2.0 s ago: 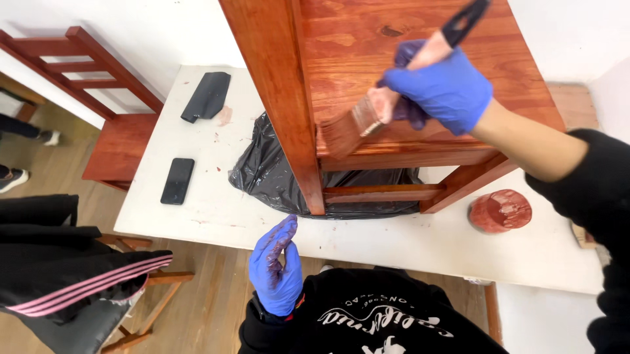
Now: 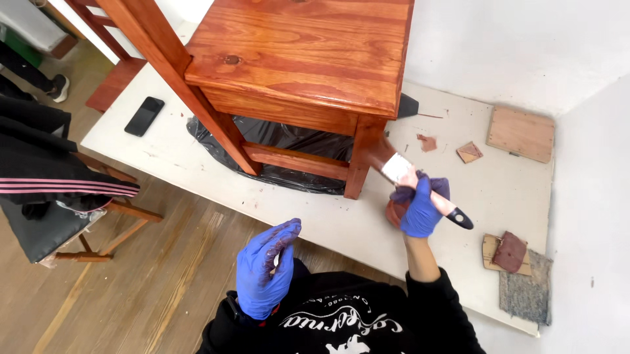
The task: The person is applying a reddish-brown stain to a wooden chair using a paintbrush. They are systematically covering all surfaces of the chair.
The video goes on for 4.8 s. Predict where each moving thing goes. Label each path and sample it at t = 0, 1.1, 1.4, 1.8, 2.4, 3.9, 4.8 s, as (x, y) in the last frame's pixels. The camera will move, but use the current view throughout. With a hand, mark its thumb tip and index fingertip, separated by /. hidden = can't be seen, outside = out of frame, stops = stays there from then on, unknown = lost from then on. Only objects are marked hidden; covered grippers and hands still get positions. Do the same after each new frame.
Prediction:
paintbrush with black-tipped handle: (413, 183) (417, 157) (415, 153) (405, 159) (417, 170) (483, 77) (340, 47)
left hand: (287, 238)/(297, 230) (289, 229)/(300, 221) (296, 224)/(310, 215) (304, 219)/(317, 212) (303, 221)/(315, 214) (333, 169)/(344, 154) (278, 172)/(283, 159)
right hand: (426, 174)/(425, 190) (424, 148)/(421, 152) (423, 143)/(426, 149) (414, 148)/(412, 151) (421, 164)/(424, 169) (484, 64)/(476, 70) (321, 48)/(338, 48)

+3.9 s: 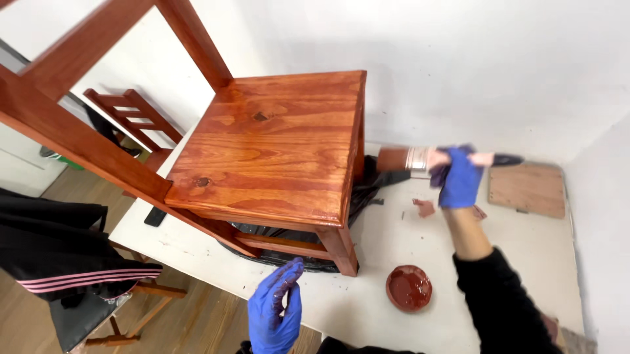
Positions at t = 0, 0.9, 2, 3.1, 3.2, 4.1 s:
paintbrush with black-tipped handle: (448, 158) (284, 173) outside (165, 134) (143, 83) (160, 105)
left hand: (294, 281)/(299, 269) (250, 280)/(253, 268) (192, 197)/(152, 178) (144, 255)/(105, 250) (144, 261)/(106, 256) (157, 262)/(120, 256)
right hand: (446, 147)/(440, 152) (268, 175)/(283, 173) outside (171, 158)/(175, 148) (162, 106)/(147, 113) (191, 142)/(193, 137)

